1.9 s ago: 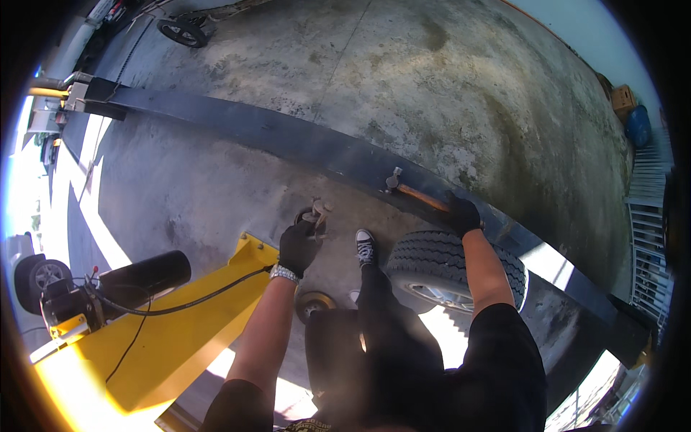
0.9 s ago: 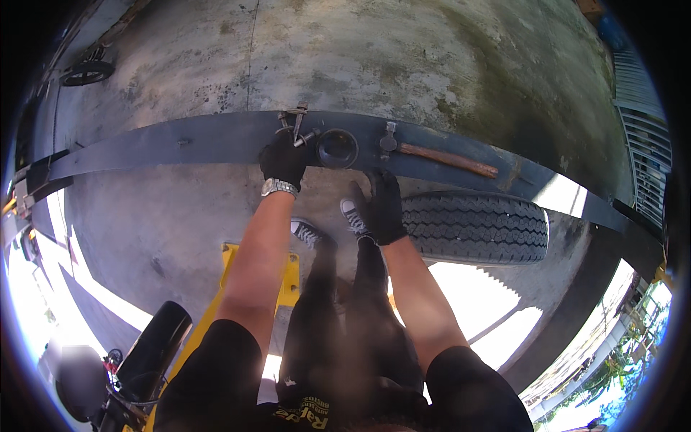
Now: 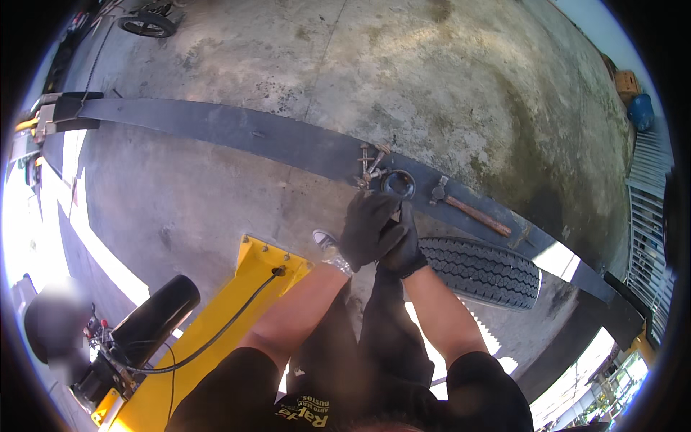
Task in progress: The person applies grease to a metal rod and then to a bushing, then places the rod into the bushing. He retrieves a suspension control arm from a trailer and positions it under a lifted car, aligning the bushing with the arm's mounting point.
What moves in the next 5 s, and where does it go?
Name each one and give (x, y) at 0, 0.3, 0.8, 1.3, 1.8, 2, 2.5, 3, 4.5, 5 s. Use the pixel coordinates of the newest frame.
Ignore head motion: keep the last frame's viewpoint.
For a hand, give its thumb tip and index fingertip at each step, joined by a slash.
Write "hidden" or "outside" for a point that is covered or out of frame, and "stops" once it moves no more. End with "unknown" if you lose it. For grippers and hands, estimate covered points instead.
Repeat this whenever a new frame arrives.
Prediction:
left hand: (386, 220)/(384, 207) (270, 235)/(270, 237) (83, 141)/(96, 132) (92, 183)/(99, 185) (89, 195)/(90, 196) (56, 145)/(56, 144) unknown
right hand: (409, 200)/(374, 200) (261, 225)/(233, 237) (90, 193)/(91, 163) (63, 154)/(74, 141) (94, 92)/(104, 83) (125, 46)/(137, 37) (190, 75)/(200, 85) outside outside outside

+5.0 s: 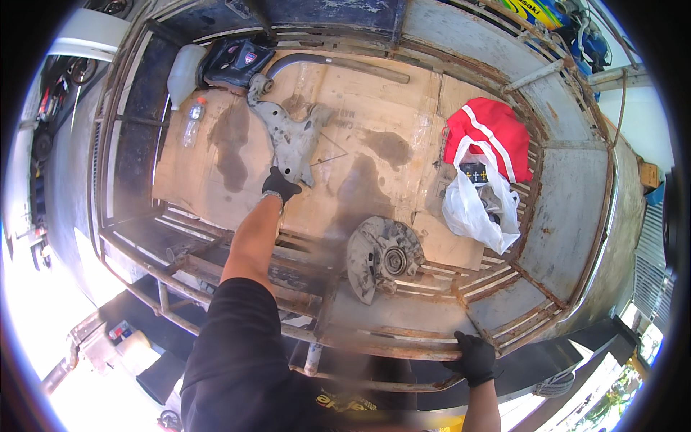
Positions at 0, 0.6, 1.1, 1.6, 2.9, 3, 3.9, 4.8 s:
grey suspension control arm: (289, 137) (239, 213) outside outside (306, 426) (316, 425) (524, 369) (604, 327)
steering knuckle with wheel hub: (383, 257) (383, 257) (383, 257) (379, 255) outside outside (457, 422) (531, 397)
left hand: (299, 191)/(277, 173) (202, 265)/(219, 261) outside outside (313, 417)/(315, 414) (321, 412)/(321, 409) (507, 372)/(501, 371) (601, 326)/(600, 324)
right hand: (445, 362)/(458, 334) (434, 353)/(453, 331) (433, 353)/(452, 322) (389, 291)/(393, 264) outside outside (458, 429)/(458, 426) (536, 402)/(530, 404)

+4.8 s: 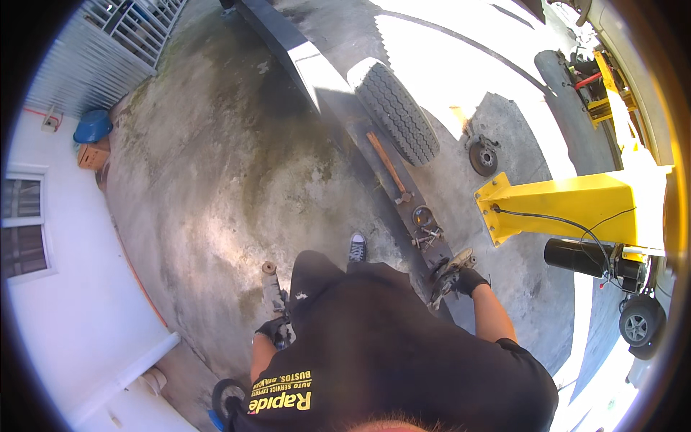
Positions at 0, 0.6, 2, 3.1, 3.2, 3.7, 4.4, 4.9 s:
grey suspension control arm: (276, 302) (206, 195) (285, 5) hidden hidden (459, 23) (496, 96) (465, 95)
steering knuckle with wheel hub: (449, 276) (396, 110) (391, 86) hidden hidden (430, 72) (460, 141) (456, 158)
left hand: (285, 321)/(287, 326) (204, 217)/(204, 225) (294, 12)/(287, 16) outside outside (452, 21)/(447, 16) (487, 85)/(485, 83) (448, 92)/(453, 90)
right hand: (453, 287)/(460, 276) (399, 119)/(412, 117) (389, 85)/(396, 92) (368, 81)/(373, 94) (367, 83)/(369, 95) (421, 67)/(420, 73) (459, 136)/(458, 143) (453, 154)/(458, 164)

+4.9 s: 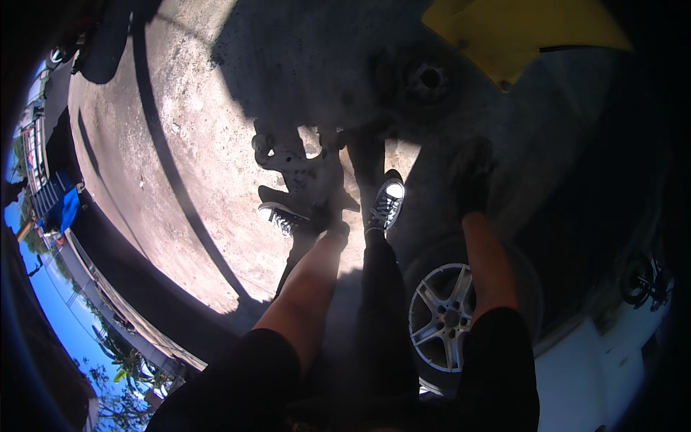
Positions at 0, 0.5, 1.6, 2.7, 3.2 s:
grey suspension control arm: (308, 173) (321, 180) (317, 182) (286, 219) (120, 403)
steering knuckle with wheel hub: (472, 164) (473, 188) stops
left hand: (340, 219)/(322, 203) (342, 235)/(320, 224) (347, 178)/(329, 160) (299, 250)/(301, 230) outside
right hand: (463, 167)/(479, 154) (459, 207)/(464, 202) (365, 255)/(365, 250) (372, 245)/(367, 244) (171, 390)/(162, 373)

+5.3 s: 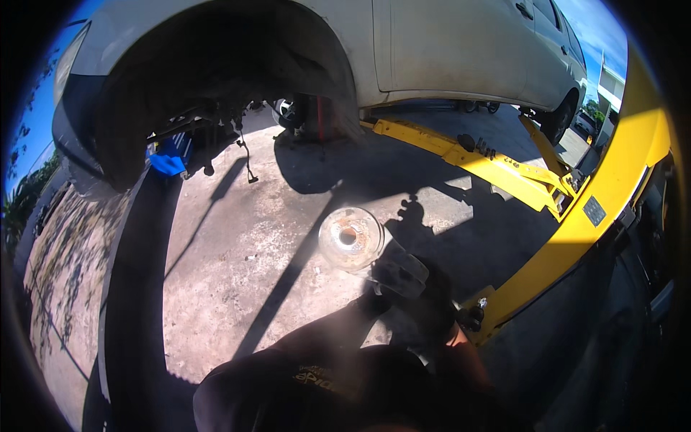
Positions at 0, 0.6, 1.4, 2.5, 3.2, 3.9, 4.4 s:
grey suspension control arm: (391, 267) (453, 306) (509, 331) (546, 322) (558, 383) (544, 393) (555, 389)
left hand: (412, 292)/(414, 273) (416, 288)/(422, 272) (517, 309)/(517, 297) (546, 293)/(542, 290) (575, 372)/(575, 371) (561, 385)/(565, 372) (565, 382)/(574, 370)
right hand: (387, 281)/(395, 258) (494, 316)/(484, 305) (541, 345)/(536, 333) (569, 338)/(563, 331) (564, 407)/(559, 406) (550, 415)/(541, 416) (535, 407)/(539, 420)

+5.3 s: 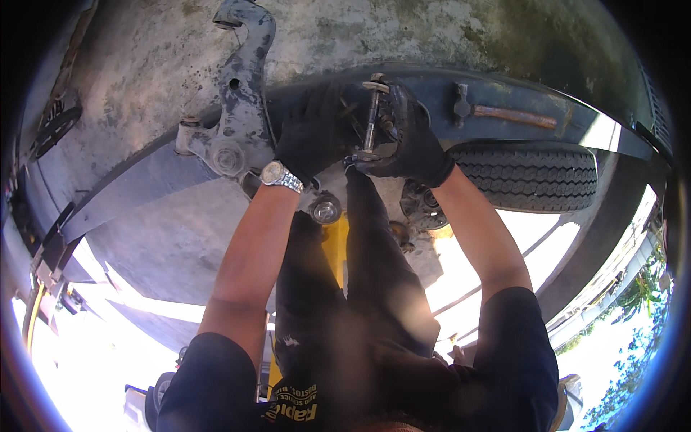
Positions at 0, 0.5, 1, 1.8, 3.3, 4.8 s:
long bolt with large washer and nut: (373, 118) (420, 165) (446, 135) (471, 153) (421, 174) (282, 189)
shorter metal bolt: (352, 119) (352, 119) (352, 119) (354, 124) (322, 165) (330, 127)
left hand: (349, 139)/(336, 86) (343, 126)/(341, 80) (375, 115)/(359, 58) (370, 153)/(360, 93) (338, 205)/(302, 101) (261, 215)/(238, 193)
right hand: (362, 161)/(379, 85) (411, 197)/(420, 129) (425, 160)/(466, 117) (462, 191)/(475, 132) (376, 229)/(476, 157) (330, 183)/(338, 162)

